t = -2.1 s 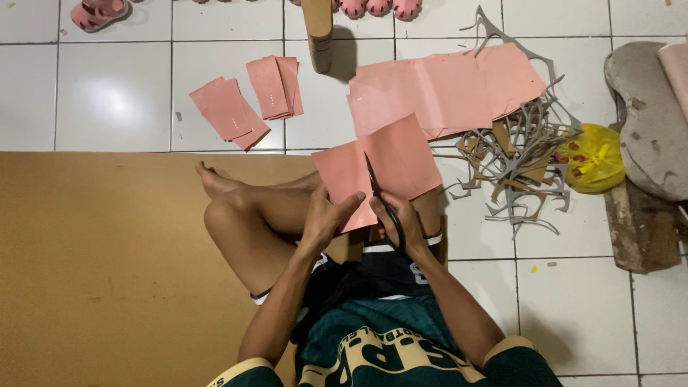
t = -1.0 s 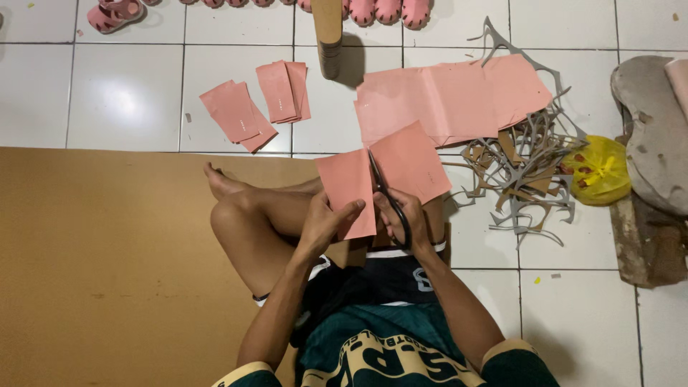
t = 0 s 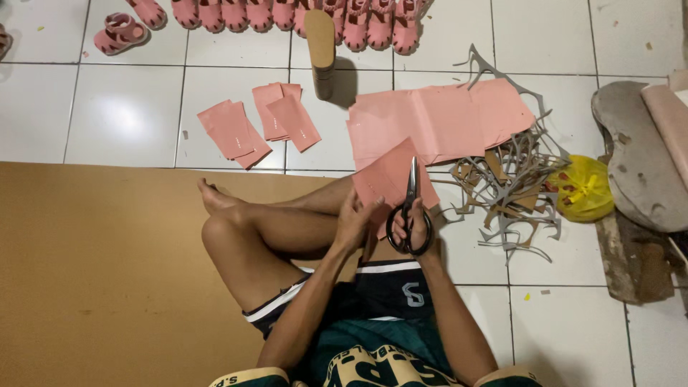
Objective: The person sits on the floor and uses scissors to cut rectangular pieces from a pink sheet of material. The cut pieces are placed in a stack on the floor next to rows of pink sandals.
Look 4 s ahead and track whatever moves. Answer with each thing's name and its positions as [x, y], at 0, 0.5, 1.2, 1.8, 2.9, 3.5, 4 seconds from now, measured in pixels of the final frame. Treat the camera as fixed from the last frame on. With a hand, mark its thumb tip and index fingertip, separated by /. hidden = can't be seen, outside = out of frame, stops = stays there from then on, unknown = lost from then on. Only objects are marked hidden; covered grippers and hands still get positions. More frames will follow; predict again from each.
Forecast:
black scissors: [411, 206] [384, 237] [346, 221] [350, 221] [359, 223] [377, 227] [402, 216]
pink sheet: [393, 185] [318, 149] [299, 159] [311, 167] [338, 198] [380, 203] [364, 199]
pink rectangular piece: hidden hidden hidden hidden hidden [350, 225] [226, 157]
left hand: [380, 199]/[376, 188] [321, 168]/[316, 158] [296, 180]/[291, 176] [307, 190]/[304, 187] [326, 193]/[323, 183] [352, 214]/[350, 206] [240, 173]/[222, 164]
right hand: [421, 197]/[399, 213] [380, 237]/[371, 241] [336, 230]/[336, 227] [340, 229]/[344, 236] [348, 228]/[352, 232] [371, 230]/[366, 232] [402, 211]/[390, 219]

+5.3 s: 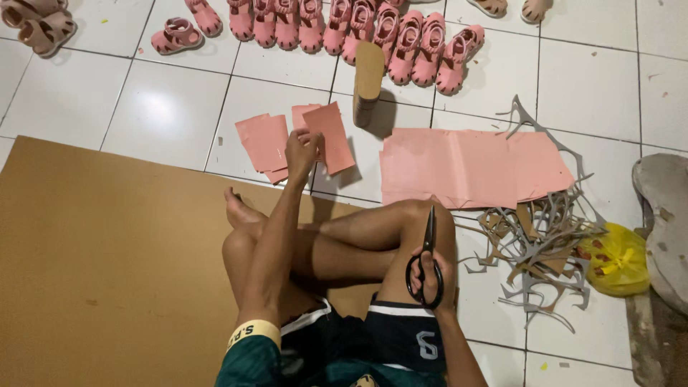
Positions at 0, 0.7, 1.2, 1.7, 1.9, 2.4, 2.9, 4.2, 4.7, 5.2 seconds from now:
black scissors: [427, 257] [427, 249] [428, 245] [440, 251] [443, 249] [445, 249] [479, 169] [575, 182] [424, 310] [415, 299]
pink sheet: [331, 139] [335, 136] [318, 130] stops
long pink sheet: [462, 168] [462, 168] [462, 168] [462, 168] [466, 167] [464, 169] [468, 161] [467, 226] [408, 224] [409, 227]
left hand: [322, 131]/[309, 127] [326, 116]/[317, 113] [343, 128]/[337, 119] [422, 141]/[422, 124] [422, 137]/[420, 130] [440, 147]/[434, 142] [453, 168]/[446, 165] [406, 234]/[407, 223] [383, 247]/[383, 228] [387, 256]/[386, 230]
right hand: [427, 252]/[413, 255] [423, 245]/[414, 249] [423, 245]/[414, 248] [432, 249]/[423, 253] [435, 247]/[426, 252] [438, 248]/[429, 252] [460, 163]/[471, 166] [556, 194]/[566, 180] [423, 315]/[412, 314] [410, 301]/[397, 295]

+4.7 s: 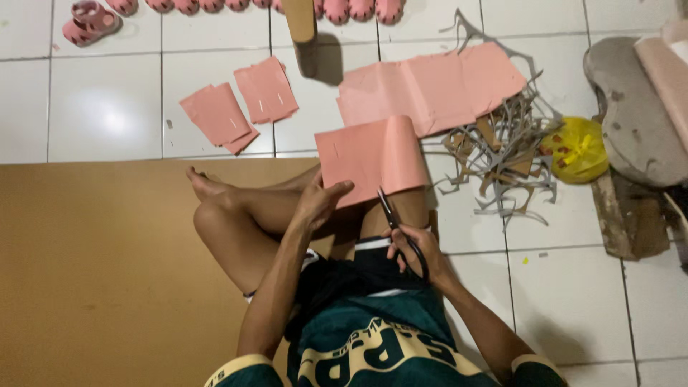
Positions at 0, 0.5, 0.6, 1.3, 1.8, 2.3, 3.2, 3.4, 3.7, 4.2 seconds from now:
black scissors: [394, 228] [384, 220] [383, 219] [376, 209] [374, 197] [369, 192] [379, 176] [376, 181] [372, 178] [379, 183]
pink rectangular piece: hidden hidden hidden hidden hidden hidden [259, 148] [213, 132] [182, 106] [216, 135]
left hand: [346, 181]/[344, 165] [348, 186]/[344, 164] [348, 187]/[344, 164] [346, 188]/[344, 172] [343, 172]/[339, 157] [341, 174]/[336, 158] [250, 156]/[245, 152] [214, 145]/[193, 144] [194, 123]/[182, 120] [351, 157]/[342, 155]
right hand: [393, 231]/[386, 236] [377, 221]/[369, 221] [376, 221]/[368, 220] [369, 214]/[365, 224] [367, 198]/[366, 213] [359, 196]/[370, 217] [375, 169]/[364, 183] [374, 176]/[364, 188] [367, 176]/[360, 186] [382, 180]/[367, 188]

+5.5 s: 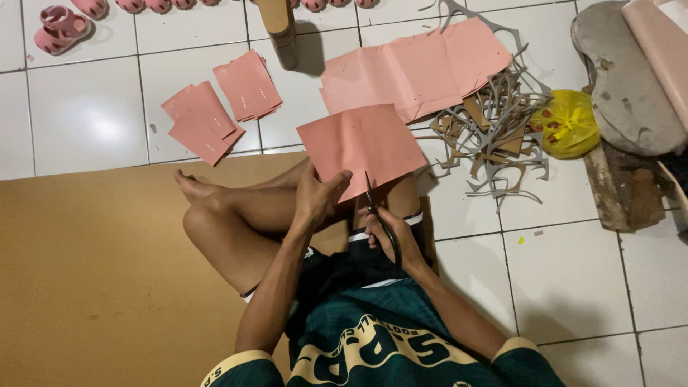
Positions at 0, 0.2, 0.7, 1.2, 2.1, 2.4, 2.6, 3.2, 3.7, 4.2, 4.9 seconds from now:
black scissors: [375, 214] [374, 212] [372, 199] [367, 187] [361, 175] [366, 167] [384, 162] [393, 162] [396, 161] [390, 208] [378, 209]
long pink sheet: [361, 149] [361, 150] [360, 151] [360, 149] [360, 150] [377, 142] [377, 142] [371, 143] [367, 147] [356, 159] [329, 121]
pink rectangular piece: hidden hidden hidden hidden hidden [319, 178] [284, 140] [253, 89] stops
left hand: [347, 173]/[340, 162] [348, 174]/[341, 164] [348, 176]/[341, 168] [342, 165]/[336, 160] [340, 176]/[337, 169] [323, 171]/[321, 169] [285, 135]/[283, 143] [353, 142]/[340, 135] [362, 164]/[360, 163] [338, 162]/[338, 152] [317, 143]/[312, 137]
right hand: [369, 216]/[360, 216] [368, 215]/[361, 217] [362, 201]/[362, 215] [360, 188]/[361, 204] [353, 176]/[361, 194] [360, 165]/[357, 178] [388, 154]/[370, 166] [405, 150]/[380, 163] [408, 147]/[384, 162] [388, 203]/[378, 217] [371, 213]/[368, 217]

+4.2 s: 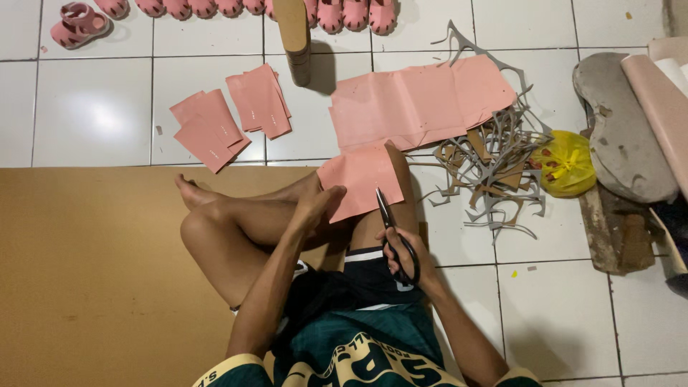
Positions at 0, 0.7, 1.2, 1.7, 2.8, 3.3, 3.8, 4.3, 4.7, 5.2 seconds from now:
black scissors: [391, 233] [380, 234] [363, 210] [364, 211] [368, 215] [378, 217] [390, 197] [383, 195] stops
long pink sheet: [361, 182] [340, 144] [334, 139] [331, 142] [346, 178] [375, 182] [340, 177] [340, 177] [337, 176] [255, 90]
pink rectangular piece: hidden hidden hidden hidden hidden [349, 208] [287, 151] [185, 120] [202, 145] [202, 145]
left hand: [344, 183]/[344, 173] [326, 165]/[321, 157] [319, 161]/[310, 151] [323, 165]/[315, 161] [337, 178]/[332, 170] [355, 192]/[351, 185] [264, 162]/[256, 160] [198, 135]/[206, 139] [325, 173]/[314, 166] [243, 100]/[237, 88]
right hand: [390, 229]/[379, 241] [373, 238]/[369, 241] [355, 221]/[348, 206] [354, 221]/[354, 220] [358, 222]/[365, 233] [367, 220]/[372, 232] [390, 190]/[377, 198] [384, 190]/[372, 199] stops

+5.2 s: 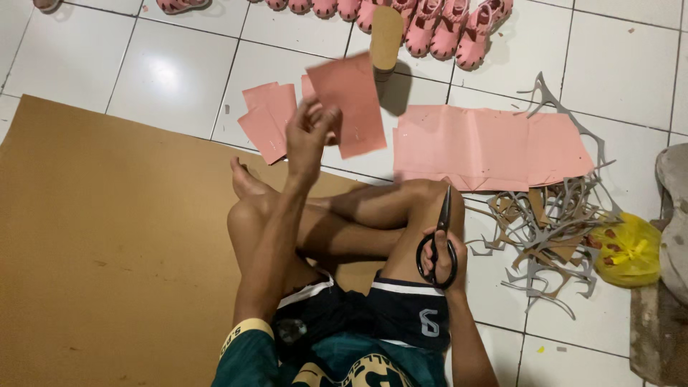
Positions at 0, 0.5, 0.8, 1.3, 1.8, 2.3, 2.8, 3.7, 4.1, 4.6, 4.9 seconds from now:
black scissors: [441, 236] [440, 232] [440, 233] [441, 234] [441, 232] [441, 232] [441, 230] [456, 225] [456, 229] [475, 140] [451, 130]
long pink sheet: [348, 104] [324, 105] [324, 105] [324, 105] [331, 95] [329, 83] [332, 96] stops
pink rectangular piece: [340, 115] [340, 115] [340, 115] [343, 119] [345, 101] hidden hidden hidden hidden hidden hidden
left hand: [335, 113]/[330, 98] [315, 121]/[304, 119] [325, 123]/[328, 133] [334, 128]/[337, 137] [337, 109]/[340, 114] [331, 90]/[331, 78] [328, 124]/[316, 115] [428, 114]/[428, 109] [429, 120]/[422, 116] [439, 121]/[414, 112] [444, 125]/[429, 134]
right hand: [441, 231]/[425, 234] [439, 227]/[425, 231] [437, 227]/[425, 231] [436, 227]/[425, 232] [434, 227]/[424, 231] [435, 227]/[425, 231] [434, 226]/[425, 230] [447, 222]/[437, 225] [447, 226]/[437, 229] [451, 143]/[466, 139] [428, 136]/[439, 124]

